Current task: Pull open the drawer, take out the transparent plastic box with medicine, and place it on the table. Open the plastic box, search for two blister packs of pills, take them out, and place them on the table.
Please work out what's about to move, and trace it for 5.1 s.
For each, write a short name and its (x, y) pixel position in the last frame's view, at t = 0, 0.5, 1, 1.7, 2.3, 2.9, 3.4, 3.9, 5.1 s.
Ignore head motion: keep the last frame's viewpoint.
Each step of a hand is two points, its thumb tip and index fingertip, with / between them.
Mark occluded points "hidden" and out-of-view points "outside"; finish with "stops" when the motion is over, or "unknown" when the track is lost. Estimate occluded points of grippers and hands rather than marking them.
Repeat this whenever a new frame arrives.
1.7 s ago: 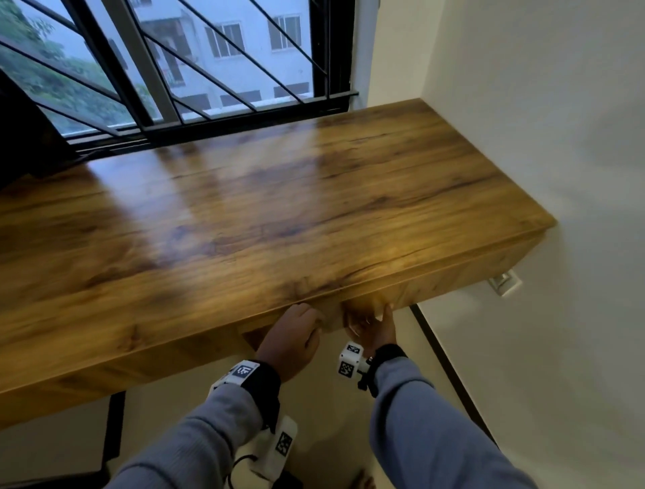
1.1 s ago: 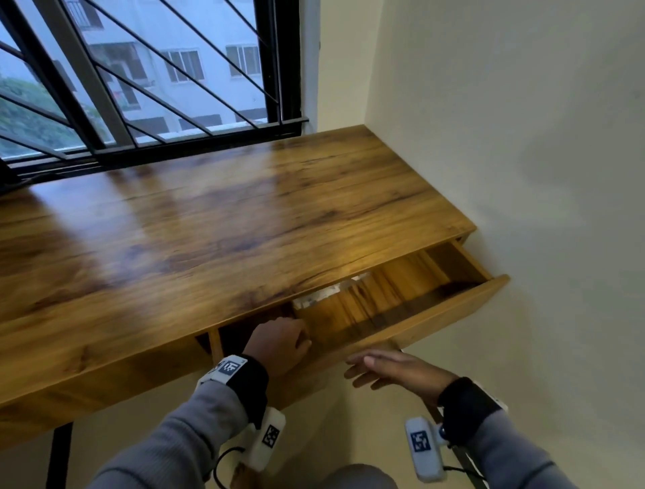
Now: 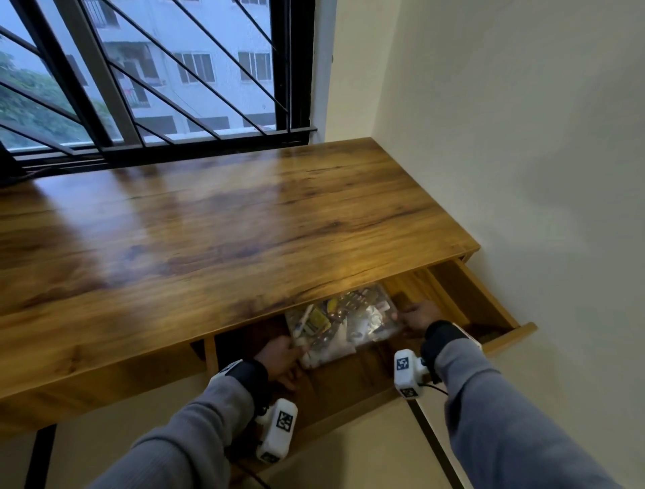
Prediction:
wooden drawer: (383, 378) (383, 378) (383, 378) (383, 378) (373, 380) (355, 335) (325, 299) hidden hidden
clear plastic medicine box: (343, 323) (363, 342) (290, 258) (249, 231) (249, 231) (249, 231) (249, 231) (232, 221) (150, 200)
left hand: (304, 344)/(305, 352) (311, 370)/(306, 382) (239, 280)/(238, 292) (225, 284)/(220, 300) (328, 443)/(322, 423) (283, 371)/(283, 371) (237, 288)/(222, 285) (195, 255)/(179, 224) (114, 232)/(91, 199)
right hand: (390, 317)/(396, 317) (434, 350)/(434, 342) (352, 257)/(348, 255) (313, 265)/(312, 262) (378, 420)/(391, 413) (346, 348)/(362, 355) (311, 275)/(325, 279) (259, 245)/(280, 206) (199, 222)/(192, 203)

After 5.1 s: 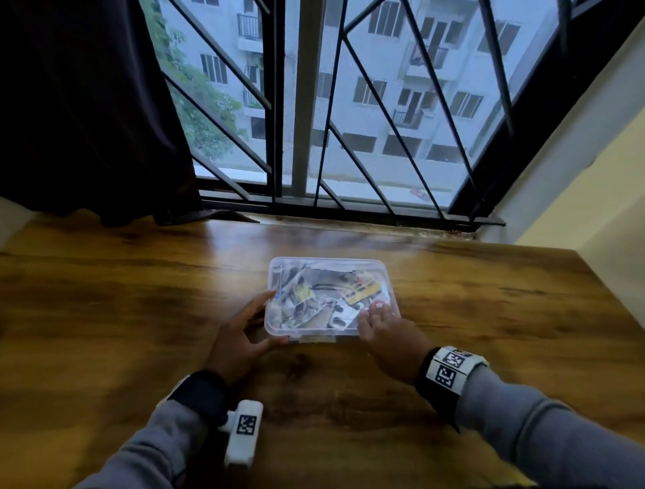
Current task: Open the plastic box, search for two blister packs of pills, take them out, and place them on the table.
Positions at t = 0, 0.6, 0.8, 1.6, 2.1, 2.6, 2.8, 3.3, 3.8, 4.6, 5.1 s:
clear plastic medicine box: (330, 298) (333, 298) (333, 298) (336, 305) (336, 302) (338, 313) (337, 312) (355, 333) stops
gold-backed capsule blister pack: (362, 291) (362, 291) (362, 291) (362, 291) (362, 291) (362, 291) (362, 291) (382, 323) (381, 329) (364, 317) (329, 339)
left hand: (291, 341)/(276, 289) (285, 335)/(274, 295) (283, 330)/(282, 293) (283, 322)/(279, 294) (272, 313)/(280, 293) (275, 322)/(275, 309) (276, 327)/(267, 305) (297, 352)/(297, 315) (300, 352)/(298, 318) stops
right hand: (379, 345)/(374, 315) (279, 326)/(277, 322) (275, 333)/(274, 323) (363, 272)/(358, 266) (367, 208)/(363, 177) (367, 243)/(365, 209) (371, 256)/(361, 231) (392, 323)/(380, 309) (395, 337)/(388, 327) (381, 314)/(383, 301) (413, 338)/(406, 322)

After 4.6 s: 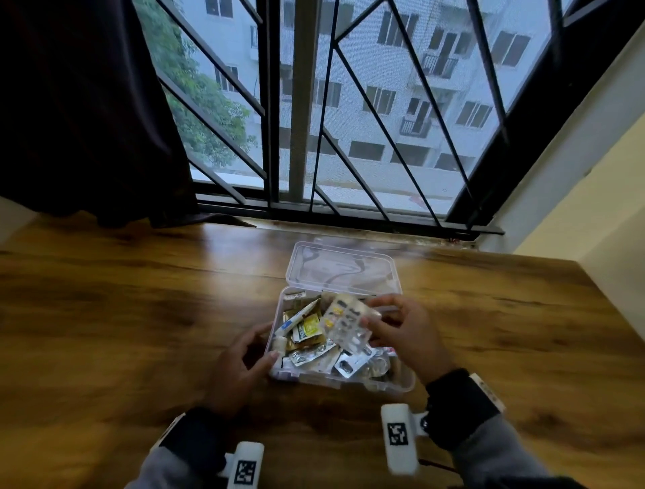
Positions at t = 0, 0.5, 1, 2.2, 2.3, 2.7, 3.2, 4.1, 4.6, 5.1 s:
blue blister pack: hidden hidden hidden (391, 300) (422, 302) (466, 355) (452, 349) stops
gold-backed capsule blister pack: (348, 323) (313, 344) stops
small silver blister pack with oval pockets: (352, 362) (352, 362) (352, 362) (352, 362) (352, 362) (352, 362) (352, 362) (352, 362) (362, 340) (380, 327)
silver blister pack with round pockets: (379, 365) (379, 365) (382, 353) (396, 367) (396, 367) (396, 367) (394, 366) (370, 334) (351, 356) (351, 356)
right hand: (365, 320)/(368, 307) (399, 346)/(392, 329) (399, 344)/(397, 337) (416, 306)/(417, 290) (446, 311)/(446, 296) (479, 370)/(492, 361) (409, 374)/(415, 356) (374, 368)/(353, 359) (383, 333)/(376, 330) (409, 337)/(400, 326)

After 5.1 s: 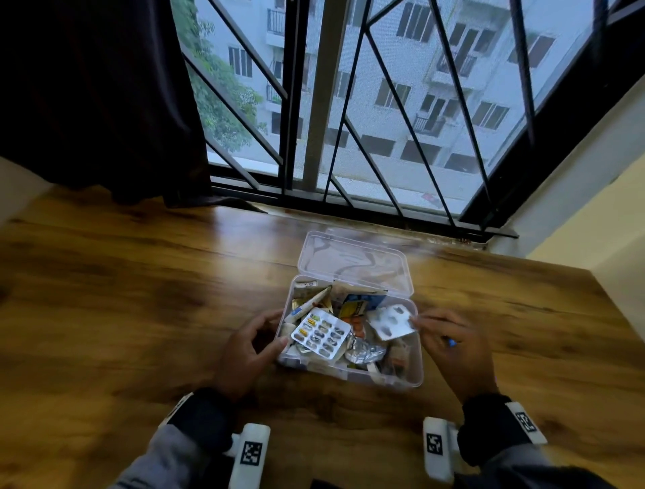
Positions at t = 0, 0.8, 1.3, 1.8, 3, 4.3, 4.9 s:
gold-backed capsule blister pack: (321, 333) (350, 309) hidden hidden hidden hidden hidden
gold blister pack of round tablets: hidden hidden hidden hidden (339, 287) (354, 317) (365, 346)
right hand: (419, 333)/(411, 322) (375, 303)/(372, 294) (367, 316)/(367, 311) (322, 302)/(313, 298) (347, 289)/(350, 290) (354, 309)/(353, 306) (324, 315)/(317, 313)

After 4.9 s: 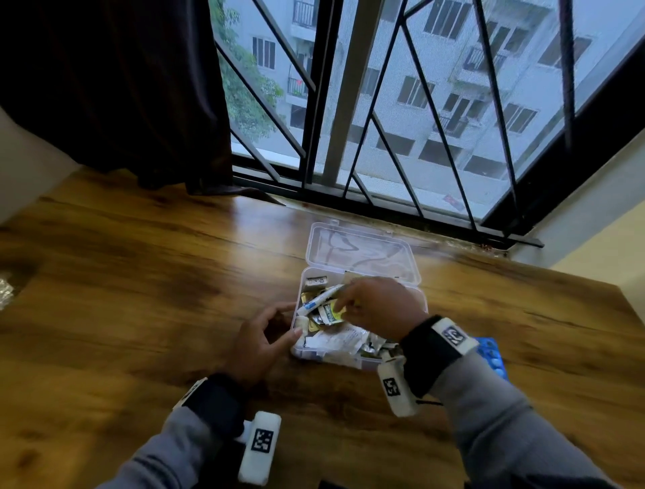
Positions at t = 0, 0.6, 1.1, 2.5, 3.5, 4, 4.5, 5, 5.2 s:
clear plastic medicine box: (360, 320) (361, 320) (359, 320) (371, 338) (366, 337) (367, 337) (369, 337) (371, 340) (373, 340)
blister pack of yellow pills: hidden hidden (345, 311) (493, 369) stops
left hand: (300, 332)/(300, 305) (300, 331)/(299, 304) (300, 332)/(300, 305) (307, 341)/(306, 320) (324, 283)/(332, 280) (322, 290)/(330, 279) (324, 299)/(323, 258) (334, 379)/(342, 321) (337, 388)/(341, 322)
right hand: (340, 312)/(333, 310) (320, 332)/(327, 333) (359, 292)/(364, 295) (521, 349)/(521, 346) (404, 328)/(389, 319) (385, 362)/(367, 343) (467, 317)/(470, 300) (418, 386)/(408, 359) (409, 405)/(404, 357)

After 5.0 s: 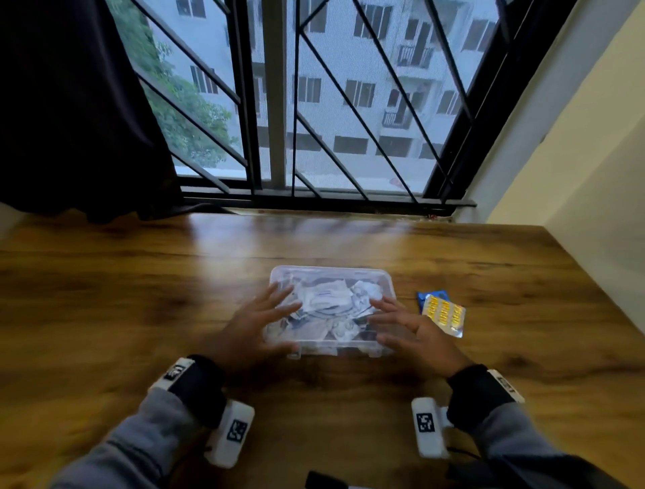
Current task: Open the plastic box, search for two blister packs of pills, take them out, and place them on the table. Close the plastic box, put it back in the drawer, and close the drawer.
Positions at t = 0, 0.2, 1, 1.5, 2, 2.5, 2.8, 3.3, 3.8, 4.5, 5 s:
clear plastic medicine box: (331, 311) (332, 310) (333, 310) (333, 314) (333, 314) (333, 314) (333, 314) (333, 314) (333, 314) (343, 330) outside
left hand: (300, 348)/(302, 301) (303, 355)/(302, 301) (307, 362)/(271, 293) (325, 417)/(282, 368) outside outside outside (358, 467)/(359, 463) (285, 348)/(271, 353) (296, 363)/(290, 349) outside
right hand: (376, 339)/(365, 319) (371, 357)/(361, 318) (376, 357)/(379, 307) (554, 463)/(558, 460) outside outside/(477, 483) outside outside outside (403, 337)/(407, 340) outside

